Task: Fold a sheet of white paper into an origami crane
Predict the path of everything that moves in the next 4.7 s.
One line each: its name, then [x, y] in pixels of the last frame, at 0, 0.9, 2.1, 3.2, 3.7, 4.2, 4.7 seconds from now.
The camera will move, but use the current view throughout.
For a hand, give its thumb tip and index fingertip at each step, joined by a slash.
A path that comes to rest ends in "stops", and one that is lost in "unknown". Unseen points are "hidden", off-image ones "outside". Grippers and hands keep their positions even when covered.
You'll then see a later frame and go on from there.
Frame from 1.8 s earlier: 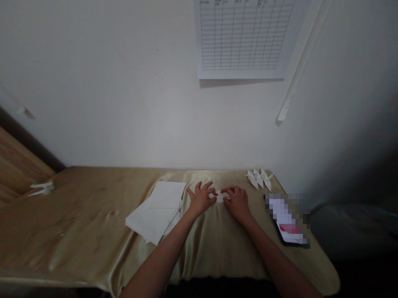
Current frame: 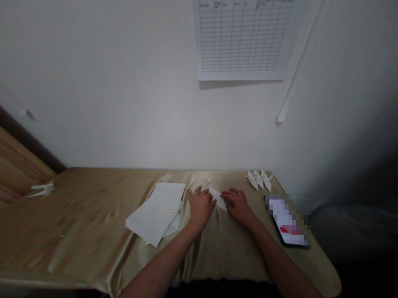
left hand: [215, 201]/[214, 200] [217, 205]/[221, 197] [217, 201]/[216, 202] [218, 201]/[218, 194] stops

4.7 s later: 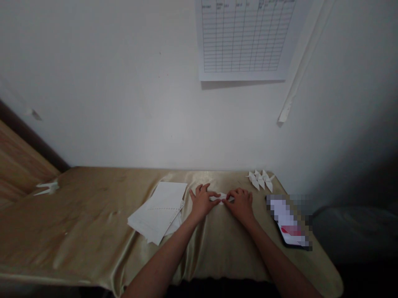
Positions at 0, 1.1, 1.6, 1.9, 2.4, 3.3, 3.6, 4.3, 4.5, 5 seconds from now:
left hand: [220, 201]/[219, 195] [215, 202]/[215, 194] [217, 203]/[217, 194] [217, 201]/[216, 192] [219, 200]/[223, 191] [222, 206]/[225, 203] [223, 206]/[225, 203] [224, 202]/[223, 202] stops
right hand: [224, 200]/[227, 199] [232, 200]/[227, 194] [228, 196]/[226, 194] [229, 194]/[227, 195] [232, 195]/[228, 195] [231, 204]/[229, 205] [231, 204]/[229, 205] [231, 199]/[231, 202] stops

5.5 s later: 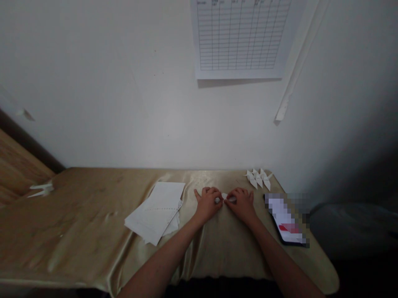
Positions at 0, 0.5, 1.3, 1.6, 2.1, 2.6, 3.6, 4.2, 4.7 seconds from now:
left hand: [222, 202]/[222, 201] [215, 203]/[222, 200] [224, 203]/[222, 201] [221, 203]/[222, 200] [214, 203]/[222, 199] [218, 202]/[223, 194] [220, 209]/[223, 193] [210, 203]/[220, 197] [217, 200]/[219, 197]

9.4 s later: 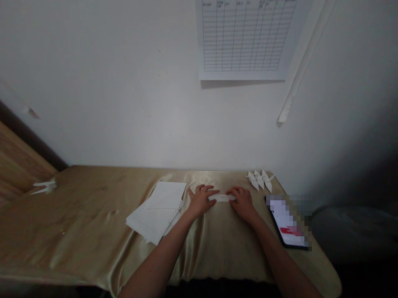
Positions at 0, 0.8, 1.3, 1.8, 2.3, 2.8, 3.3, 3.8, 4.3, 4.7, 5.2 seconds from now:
folded white origami paper: [223, 198] [223, 192] [220, 189] [220, 189] [223, 190] [223, 190] [224, 191] [223, 193] stops
left hand: [215, 202]/[219, 193] [216, 196]/[214, 185] [220, 196]/[220, 196] [220, 194]/[221, 194] [222, 195]/[223, 194] [221, 195]/[222, 195] [220, 194]/[222, 194] [218, 194]/[220, 191] [221, 195]/[221, 195] stops
right hand: [232, 201]/[227, 194] [232, 193]/[229, 192] [229, 196]/[226, 194] [225, 195]/[224, 194] [226, 193]/[225, 194] [224, 194]/[224, 194] [225, 193]/[225, 194] [226, 194]/[225, 194] stops

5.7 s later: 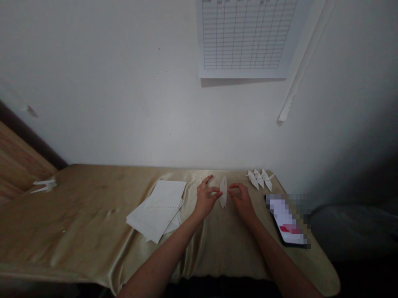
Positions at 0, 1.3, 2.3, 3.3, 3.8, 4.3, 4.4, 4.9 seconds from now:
right hand: [230, 191]/[230, 188] [228, 192]/[229, 191] [227, 193]/[226, 193] [229, 192]/[228, 193] [228, 194]/[228, 194] [228, 194]/[228, 194] [227, 195]/[228, 195] [224, 200]/[223, 198]

